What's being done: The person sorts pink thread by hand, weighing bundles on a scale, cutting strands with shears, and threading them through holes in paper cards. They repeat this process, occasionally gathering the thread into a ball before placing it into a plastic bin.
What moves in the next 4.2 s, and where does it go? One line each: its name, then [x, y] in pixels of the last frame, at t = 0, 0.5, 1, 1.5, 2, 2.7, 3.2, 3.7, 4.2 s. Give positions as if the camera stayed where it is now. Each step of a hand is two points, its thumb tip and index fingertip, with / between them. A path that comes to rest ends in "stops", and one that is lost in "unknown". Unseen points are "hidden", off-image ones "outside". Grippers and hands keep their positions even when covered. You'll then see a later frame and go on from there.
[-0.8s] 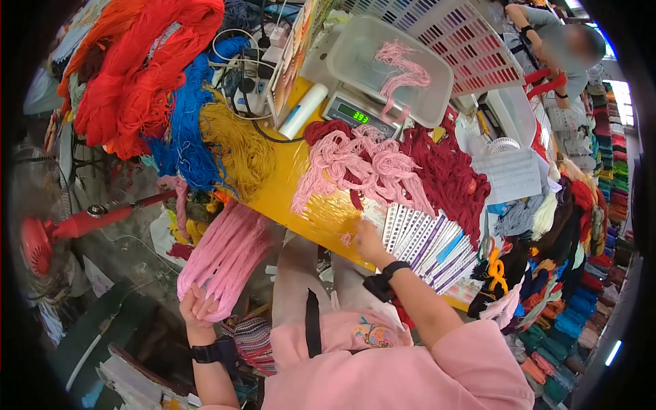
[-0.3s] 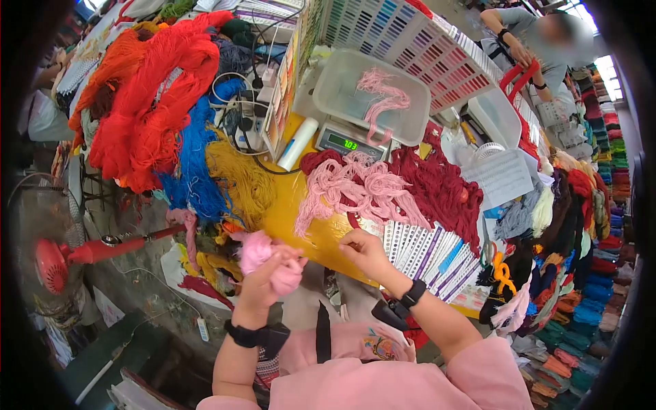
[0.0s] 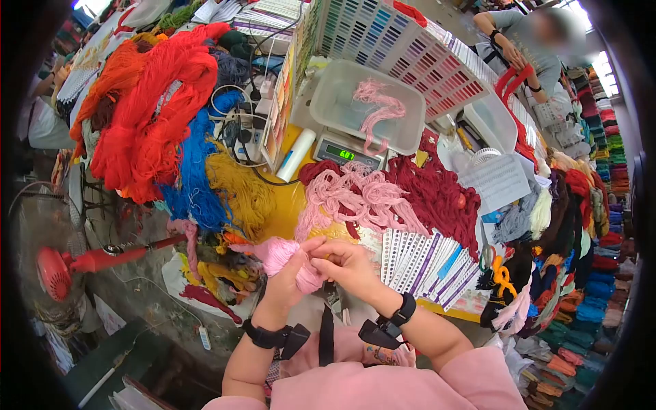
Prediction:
large pink thread skein: [285, 260] [264, 265] [254, 266] [280, 283] [299, 300] [329, 290] [434, 286] [422, 238] [419, 238]
small pink thread bundle: [381, 109] [378, 107] [299, 195] [315, 254] [350, 279] [450, 277] [478, 294] [500, 255] [490, 250]
left hand: [300, 250]/[319, 240] [269, 268]/[274, 279] [251, 260]/[267, 272] [278, 277]/[319, 252] [319, 297]/[337, 268] [359, 306]/[368, 284] [437, 286]/[442, 284] [433, 225]/[432, 227] [440, 244]/[438, 242]
right hand: [319, 259]/[316, 255] [372, 170]/[371, 160] [327, 284]/[327, 284] [314, 284]/[316, 289] [338, 300]/[333, 295] [438, 306]/[439, 310] [496, 302]/[494, 298] [473, 257]/[473, 255] [450, 247]/[455, 244]

